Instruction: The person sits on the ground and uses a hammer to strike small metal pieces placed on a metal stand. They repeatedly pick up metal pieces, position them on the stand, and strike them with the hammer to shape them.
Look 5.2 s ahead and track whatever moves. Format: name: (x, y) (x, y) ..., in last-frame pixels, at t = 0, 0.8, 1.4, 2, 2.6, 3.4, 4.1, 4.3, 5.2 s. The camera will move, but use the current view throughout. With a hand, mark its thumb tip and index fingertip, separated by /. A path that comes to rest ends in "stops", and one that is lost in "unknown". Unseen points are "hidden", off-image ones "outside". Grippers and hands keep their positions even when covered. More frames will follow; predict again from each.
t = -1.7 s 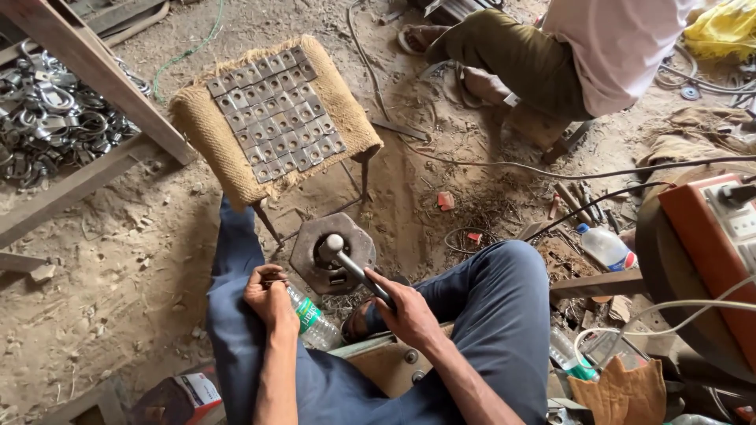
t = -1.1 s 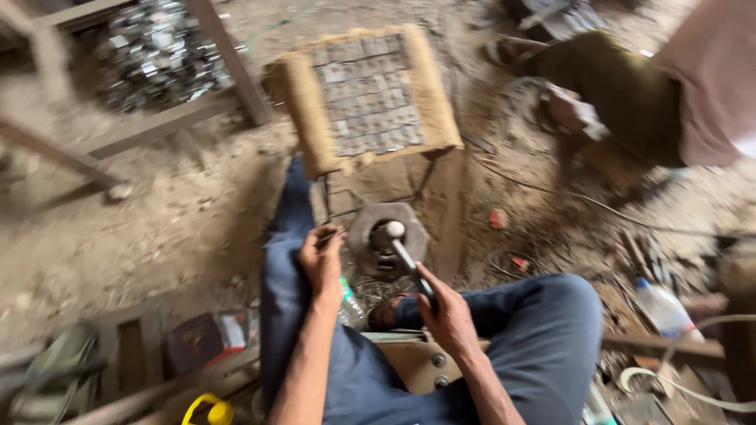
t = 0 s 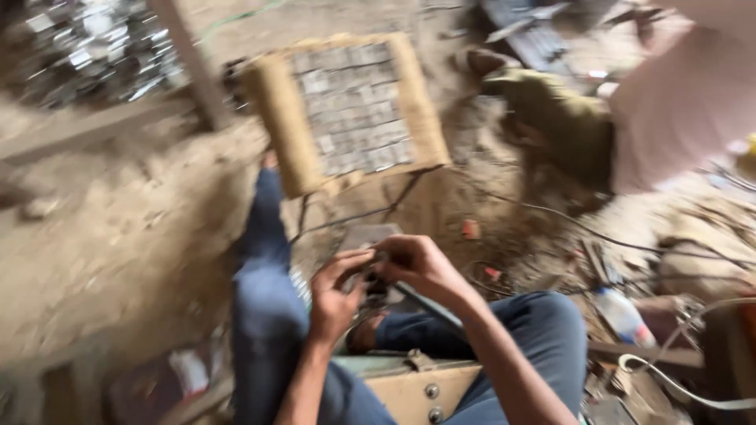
ball-peen hammer with metal handle: (419, 300) (419, 300) (419, 300) (419, 300) (419, 300) (395, 282) (389, 278) (389, 281) (391, 275)
small square metal plate with hole: (376, 255) (430, 117) (402, 86) (397, 86) stops
left hand: (364, 277)/(370, 259) (254, 273)/(312, 242) (271, 248)/(324, 238) (272, 248)/(323, 241) (269, 250)/(320, 242) (378, 308)/(374, 296) (331, 267)/(322, 260) (331, 267)/(325, 258) (323, 254)/(325, 249)
right hand: (376, 269)/(371, 255) (435, 117)/(432, 112) (413, 88)/(412, 85) (406, 87)/(405, 84) (404, 82)/(407, 87) (406, 318)/(410, 286) (409, 321)/(412, 272) (411, 321)/(413, 270) (413, 321)/(409, 265)

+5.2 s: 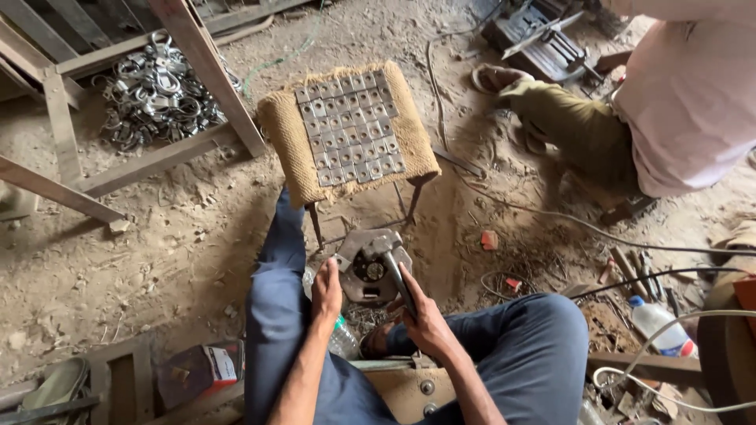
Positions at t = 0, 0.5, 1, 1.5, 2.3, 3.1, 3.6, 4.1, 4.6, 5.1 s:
left hand: (330, 257)/(336, 254) (317, 258)/(318, 259) (316, 257)/(319, 255) (315, 258)/(318, 255) (316, 259)/(321, 255) (342, 256)/(326, 253) (353, 263)/(332, 250) (346, 260)/(327, 254) (337, 256)/(326, 250) (335, 256)/(327, 252)

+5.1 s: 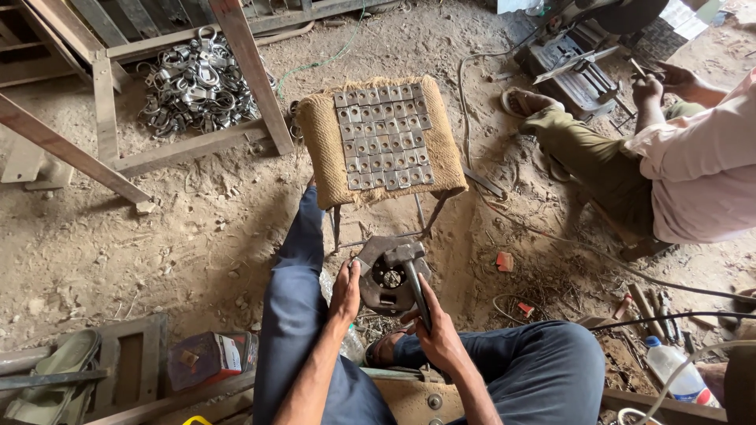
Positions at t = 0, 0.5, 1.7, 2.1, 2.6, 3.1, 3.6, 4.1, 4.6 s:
ball-peen hammer with metal handle: (415, 286) (416, 287) (404, 283) (385, 279) (390, 283) (412, 286) stops
left hand: (355, 260)/(345, 256) (363, 266)/(353, 259) (326, 249)/(351, 250) (314, 253)/(342, 249) (346, 261)/(351, 253) (358, 264)/(351, 260) (355, 262)/(352, 260) (365, 264)/(357, 247) (367, 264)/(359, 248)
right hand: (421, 326)/(421, 273) (421, 324)/(420, 274) (416, 312)/(411, 279) (393, 311)/(388, 281) (403, 320)/(399, 285) (422, 318)/(418, 283) stops

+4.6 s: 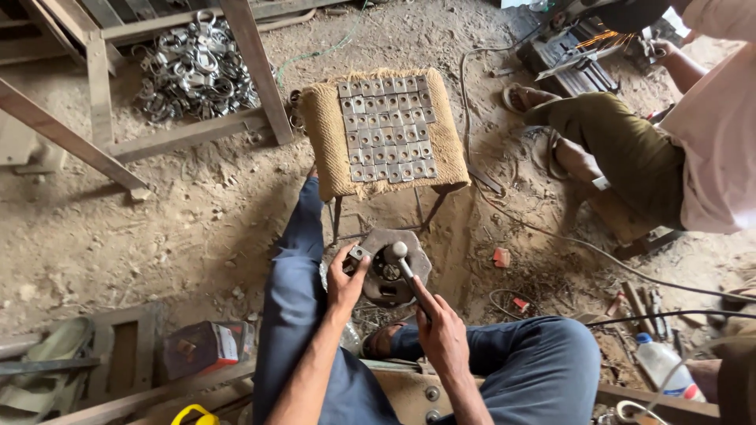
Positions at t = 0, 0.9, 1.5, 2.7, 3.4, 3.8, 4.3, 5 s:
left hand: (367, 257)/(358, 241) (341, 245)/(351, 265) (340, 247)/(348, 276) (340, 248)/(346, 252) stops

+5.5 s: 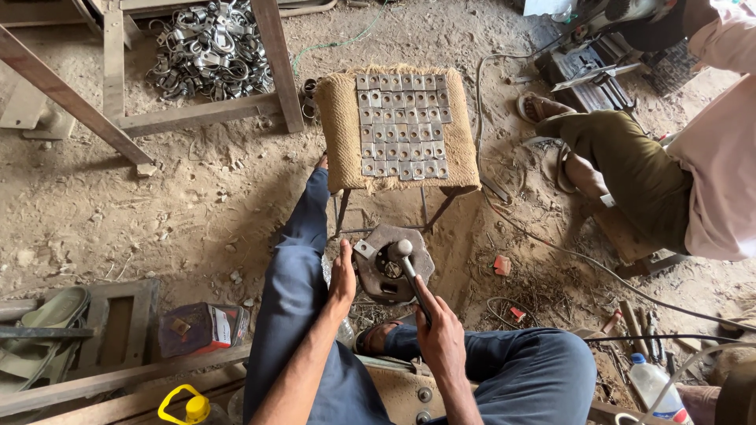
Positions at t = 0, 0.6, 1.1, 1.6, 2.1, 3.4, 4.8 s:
left hand: (342, 244)/(344, 243) (342, 243)/(346, 243) (342, 244)/(345, 243) (341, 246)/(344, 245) (349, 246)/(352, 242) (373, 259)/(362, 238) (369, 251)/(361, 237)

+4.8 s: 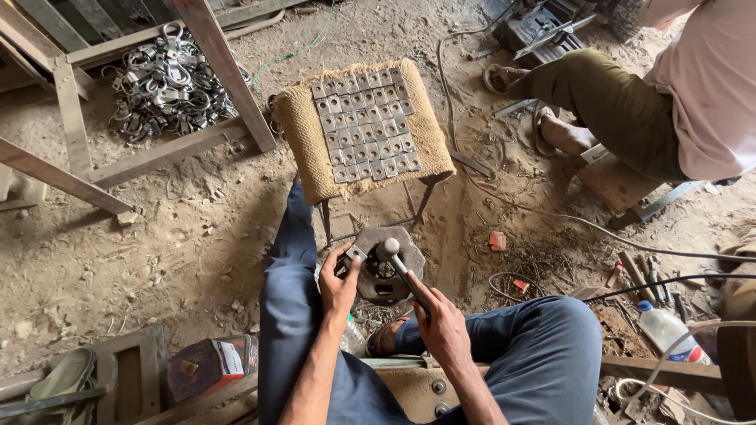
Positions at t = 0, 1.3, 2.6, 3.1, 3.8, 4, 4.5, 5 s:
left hand: (361, 256)/(351, 243) (331, 253)/(335, 253) (327, 254)/(337, 253) (325, 253)/(339, 252) (349, 258)/(346, 250) (354, 260)/(346, 246) (361, 261)/(349, 246) (366, 263)/(349, 247)

